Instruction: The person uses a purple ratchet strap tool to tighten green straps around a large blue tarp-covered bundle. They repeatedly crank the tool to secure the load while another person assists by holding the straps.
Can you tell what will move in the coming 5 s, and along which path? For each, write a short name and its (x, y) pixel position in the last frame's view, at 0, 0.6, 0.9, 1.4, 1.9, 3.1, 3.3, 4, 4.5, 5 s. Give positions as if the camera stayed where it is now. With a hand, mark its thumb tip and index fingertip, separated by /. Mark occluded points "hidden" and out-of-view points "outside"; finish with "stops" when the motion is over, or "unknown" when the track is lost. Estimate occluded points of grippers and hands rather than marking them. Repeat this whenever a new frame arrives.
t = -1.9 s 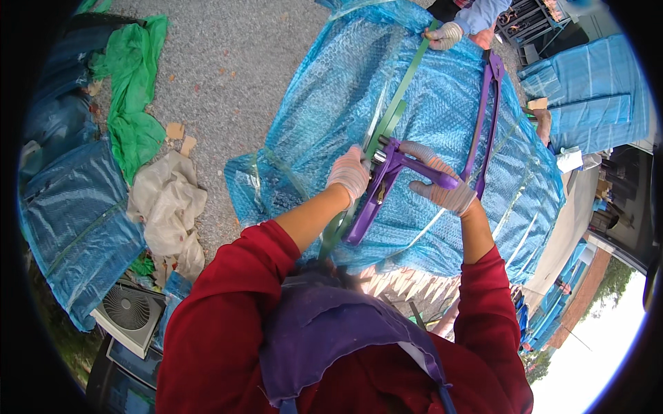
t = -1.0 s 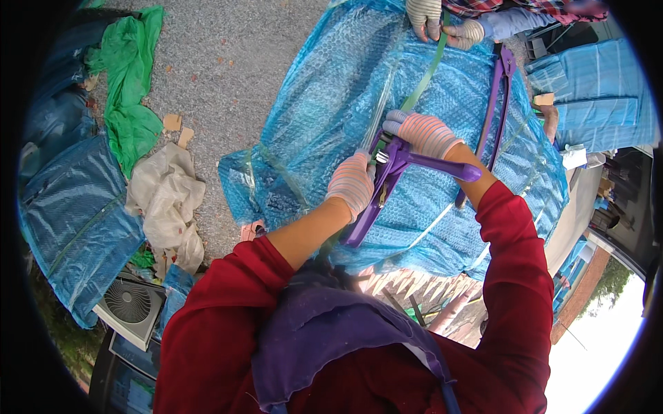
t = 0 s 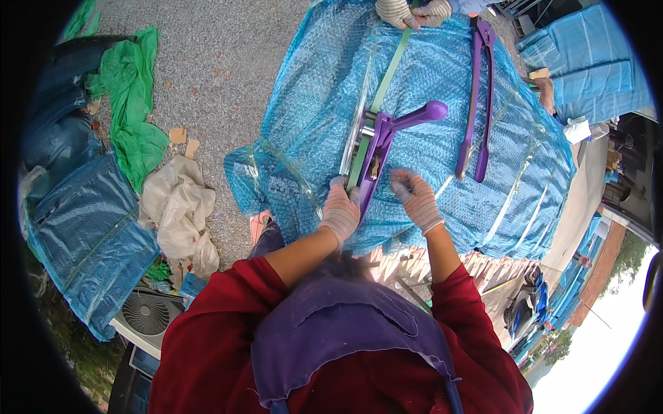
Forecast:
purple ratchet strap tensioner: (379, 140) (379, 140) (379, 138) (375, 144) (373, 144) (378, 153) (377, 154) (377, 153) (376, 152) (375, 162)
green plastic strap: (375, 108) (374, 105) (374, 103) (369, 108) (366, 109) (368, 118) (367, 119) (373, 119) (370, 119) (367, 115)
left hand: (350, 191)/(345, 185) (348, 190)/(347, 184) (352, 191)/(353, 194) (353, 201)/(353, 195) (357, 204)/(360, 201) (363, 218)/(358, 208) (362, 221)/(356, 211) (359, 219)/(360, 213) (359, 219)/(361, 212) (359, 211)/(359, 203)
right hand: (395, 186)/(395, 174) (361, 215)/(356, 216) (360, 216)/(359, 213) (352, 225)/(350, 217) (406, 152)/(399, 152) (366, 107)/(364, 98) (367, 112)/(362, 102) (391, 101)/(384, 117) (399, 183)/(396, 176) (414, 158)/(407, 162)

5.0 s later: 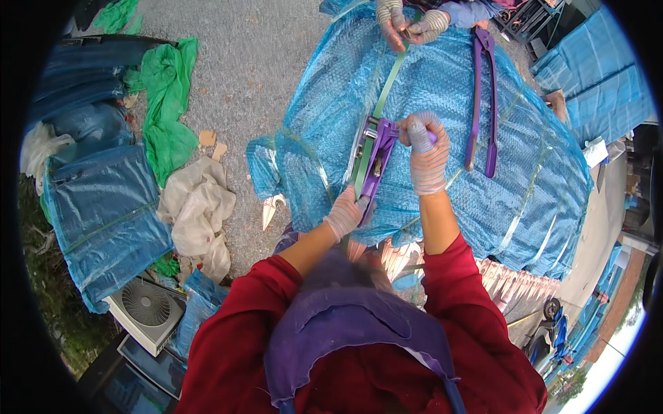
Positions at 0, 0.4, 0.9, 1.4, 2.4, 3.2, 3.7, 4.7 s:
right hand: (410, 119)/(406, 127) (409, 166)/(409, 172) (456, 104)/(449, 109) (463, 101)/(455, 110) (449, 149)/(442, 155) (449, 153)/(440, 160) (450, 154)/(440, 158) (450, 141)/(439, 148)

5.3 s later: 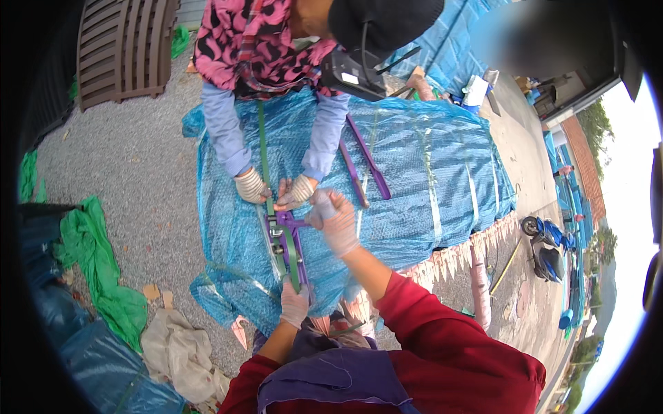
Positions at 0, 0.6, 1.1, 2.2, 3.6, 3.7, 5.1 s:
green plastic strap: (270, 207) (267, 209) (273, 206) (272, 202) (278, 293) (277, 295) (272, 290)
left hand: (305, 285)/(299, 277) (299, 281)/(301, 278) (310, 282)/(303, 277) (308, 276)/(305, 272) (291, 262)/(291, 260) stops
right hand: (318, 196)/(313, 203) (301, 245)/(298, 248) (316, 239)/(314, 242) (296, 147)/(292, 139) (281, 310)/(280, 301) (281, 310)/(279, 301) (274, 309)/(273, 305)

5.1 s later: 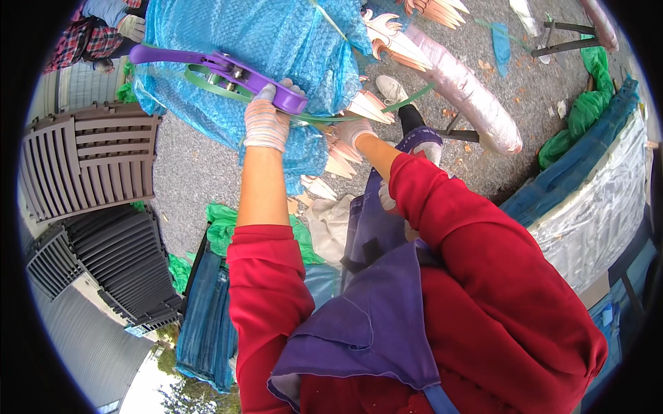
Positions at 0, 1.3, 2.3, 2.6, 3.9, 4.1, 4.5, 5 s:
purple ratchet strap tensioner: (228, 70) (226, 70) (213, 75) (217, 74) (206, 70) (211, 65) (197, 70) (202, 64)
green plastic strap: (307, 118) (314, 120) (216, 66) (219, 57) (212, 55) (217, 50) (205, 56) (208, 52)
left hand: (269, 84)/(274, 82) (273, 85)/(274, 84) (309, 76)/(299, 74) (315, 67)/(302, 75) (304, 63)/(295, 74) (312, 60)/(302, 70) (294, 64)/(288, 72) (289, 53)/(274, 63)
right hand: (343, 131)/(343, 126) (350, 134)/(354, 133) (147, 61)/(156, 59) (157, 65)/(165, 62) (130, 47)/(137, 48) (151, 48)/(159, 46) (136, 54)/(144, 53) (117, 38)/(127, 37)

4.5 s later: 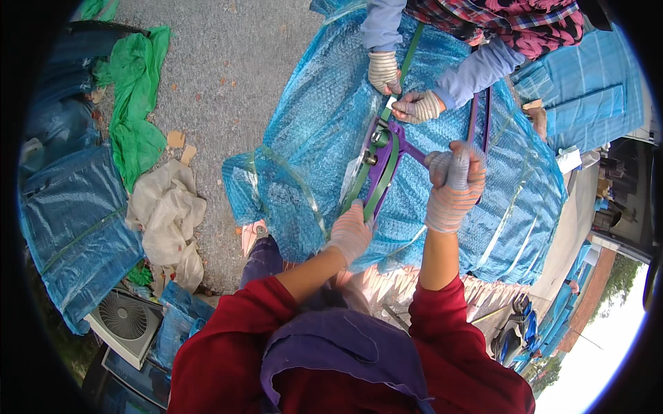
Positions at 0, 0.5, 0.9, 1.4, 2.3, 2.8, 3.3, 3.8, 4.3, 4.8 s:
purple ratchet strap tensioner: (388, 147) (390, 145) (387, 141) (391, 138) (397, 133) (395, 133) (394, 131) (395, 130) (398, 125) (398, 125)
green plastic strap: (385, 115) (387, 114) (385, 114) (389, 109) (393, 105) (393, 104) (392, 102) (392, 103) (394, 100) (393, 97)
left hand: (370, 220)/(360, 208) (375, 206)/(365, 187) (373, 205)/(362, 185) (373, 204)/(364, 183) (378, 202)/(372, 185) (380, 199)/(376, 183) (379, 198)/(372, 181) (378, 206)/(373, 183) (381, 192)/(370, 175) (382, 186)/(370, 174)
right hand: (459, 153)/(452, 151) (486, 100)/(475, 103) (445, 159)/(432, 164) (426, 179)/(426, 179) (483, 84)/(476, 86) (481, 96)/(474, 98) (482, 106)/(473, 109) (462, 137)/(456, 139) (453, 156)/(446, 160) (489, 110)/(479, 110)

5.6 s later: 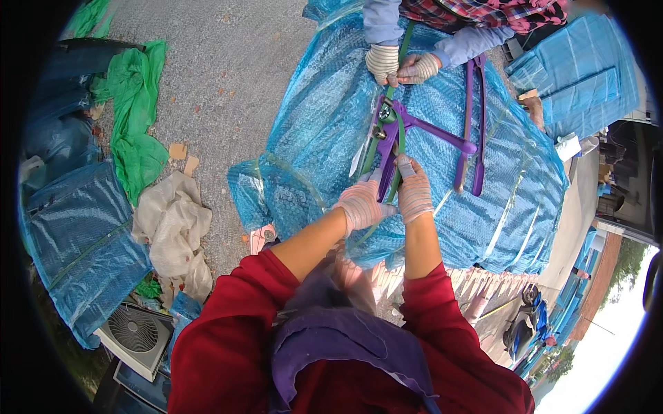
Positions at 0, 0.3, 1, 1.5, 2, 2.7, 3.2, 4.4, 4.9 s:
green plastic strap: (401, 140) (385, 168) (385, 92) stops
left hand: (390, 202)/(376, 171) (396, 144)/(397, 150) (381, 167)/(365, 160) (384, 165)/(376, 165) (385, 171)/(379, 171) stops
right hand: (399, 158)/(391, 160) (379, 180)/(375, 183) (447, 144)/(459, 134) (464, 112)/(460, 112) (470, 105)/(460, 110) (450, 128)/(447, 132) (468, 92)/(464, 95) (454, 115)/(458, 111) (442, 139)/(440, 139)

